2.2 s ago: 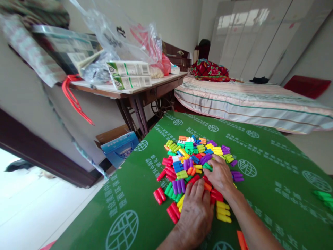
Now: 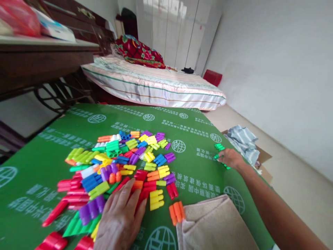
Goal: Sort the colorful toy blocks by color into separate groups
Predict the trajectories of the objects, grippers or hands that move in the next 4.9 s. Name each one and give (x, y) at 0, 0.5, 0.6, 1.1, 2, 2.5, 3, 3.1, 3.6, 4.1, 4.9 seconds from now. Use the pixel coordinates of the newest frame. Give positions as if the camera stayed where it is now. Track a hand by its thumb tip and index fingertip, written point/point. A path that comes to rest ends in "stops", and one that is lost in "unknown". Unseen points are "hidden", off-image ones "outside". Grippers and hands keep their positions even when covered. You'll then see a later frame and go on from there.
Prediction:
green three-prong toy block: (112, 147) (112, 147) (112, 147) (112, 147) (112, 147) (112, 147) (109, 154) (108, 155) (115, 149) (135, 147) (141, 173)
left hand: (144, 199)/(141, 190) (145, 199)/(142, 190) (145, 198)/(142, 189) (145, 199)/(142, 190) (145, 199)/(142, 190) (140, 205)/(141, 196) (141, 210)/(141, 195) (141, 211)/(141, 196) stops
right hand: (219, 160)/(219, 160) (220, 157)/(221, 158) (220, 158)/(221, 157) (223, 157)/(221, 156) (220, 144)/(220, 145) (178, 157)/(179, 158) (114, 156)/(111, 155) (107, 159)/(109, 154) (114, 153)/(113, 150) (132, 150)/(134, 148) (109, 164)/(115, 166)

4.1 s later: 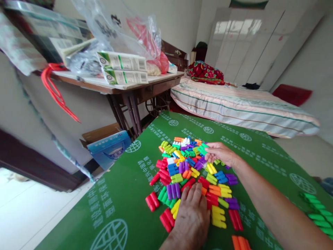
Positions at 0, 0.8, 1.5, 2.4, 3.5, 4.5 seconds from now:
green three-prong toy block: (203, 149) (206, 175) stops
green three-prong toy block: hidden hidden (250, 183) (250, 174) (289, 185) (299, 190)
left hand: (208, 206)/(207, 194) (207, 207)/(207, 196) (209, 209)/(208, 197) (209, 198)/(207, 189) (208, 201)/(205, 189) (211, 200)/(207, 189)
right hand: (202, 150)/(201, 149) (184, 154)/(185, 158) (249, 178)/(258, 186) (253, 181)/(250, 180) (293, 192)/(282, 182) (302, 194)/(292, 186)

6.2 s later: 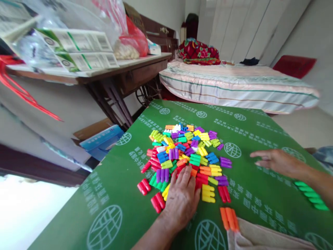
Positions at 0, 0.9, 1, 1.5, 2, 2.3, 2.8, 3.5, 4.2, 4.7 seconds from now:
green toy block: hidden hidden hidden hidden hidden hidden (184, 192) (181, 183) (184, 182) (184, 177)
left hand: (197, 187)/(197, 178) (205, 198)/(202, 182) (206, 198)/(202, 184) (205, 200)/(203, 187) (190, 184)/(196, 176) (181, 173)/(183, 167) (172, 167)/(174, 162) (178, 166)/(175, 160) (181, 168)/(178, 162) (182, 168)/(179, 163)
right hand: (249, 162)/(244, 157) (173, 171)/(169, 171) (175, 169)/(171, 167) (203, 168)/(200, 168) (212, 164)/(210, 164) (212, 163)/(209, 164) (204, 171)/(200, 172) (188, 190)/(188, 189) (189, 187)/(187, 181) (188, 182)/(189, 181)

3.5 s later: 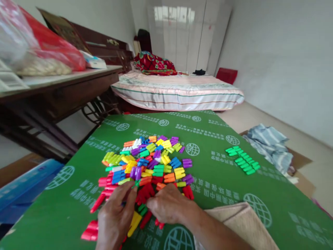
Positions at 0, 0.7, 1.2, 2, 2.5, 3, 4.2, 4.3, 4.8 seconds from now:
green toy block: (143, 209) (146, 206) (145, 201) (145, 196) (153, 211) (158, 213) (250, 155) stops
left hand: (137, 191)/(135, 184) (141, 191)/(139, 186) (142, 192)/(140, 186) (144, 198)/(146, 187) (154, 206)/(154, 190) (159, 206)/(157, 193) (168, 204)/(164, 192) stops
right hand: (154, 213)/(154, 212) (154, 208)/(153, 203) (151, 204)/(154, 201) (148, 198)/(152, 204) (164, 207)/(158, 203) (165, 222)/(162, 210) (251, 159)/(259, 161) stops

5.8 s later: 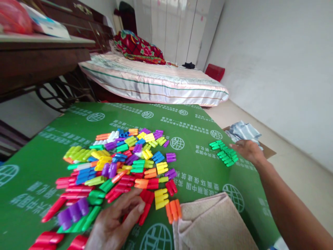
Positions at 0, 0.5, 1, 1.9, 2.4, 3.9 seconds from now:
green three-prong toy block: (138, 166) (138, 166) (138, 166) (175, 177) (187, 184) (182, 185)
green two-prong toy block: (107, 186) (107, 186) (107, 186) (107, 186) (107, 186) (118, 194)
left hand: (145, 207)/(143, 194) (139, 208)/(140, 196) (132, 207)/(135, 195) (141, 209)/(144, 202) (144, 220)/(149, 211) (120, 199)/(115, 190)
right hand: (231, 145)/(235, 147) (179, 170)/(178, 167) (141, 169)/(133, 170) (178, 185)/(176, 176) (189, 190)/(188, 179) (179, 191)/(179, 179)

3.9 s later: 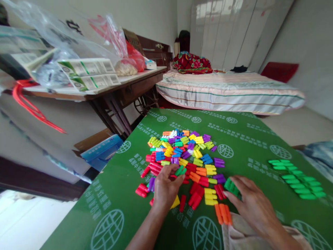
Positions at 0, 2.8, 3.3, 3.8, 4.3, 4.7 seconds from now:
green two-prong toy block: (181, 171) (278, 158) hidden hidden hidden hidden
left hand: (182, 175)/(178, 167) (199, 181)/(195, 182) (175, 167)/(173, 169) (159, 171)/(159, 172) (166, 183)/(164, 177) (167, 181)/(164, 176)
right hand: (228, 190)/(228, 180) (272, 159)/(272, 158) (212, 177)/(211, 177) (192, 186)/(190, 187) (192, 189)/(189, 186) (193, 190)/(189, 190)

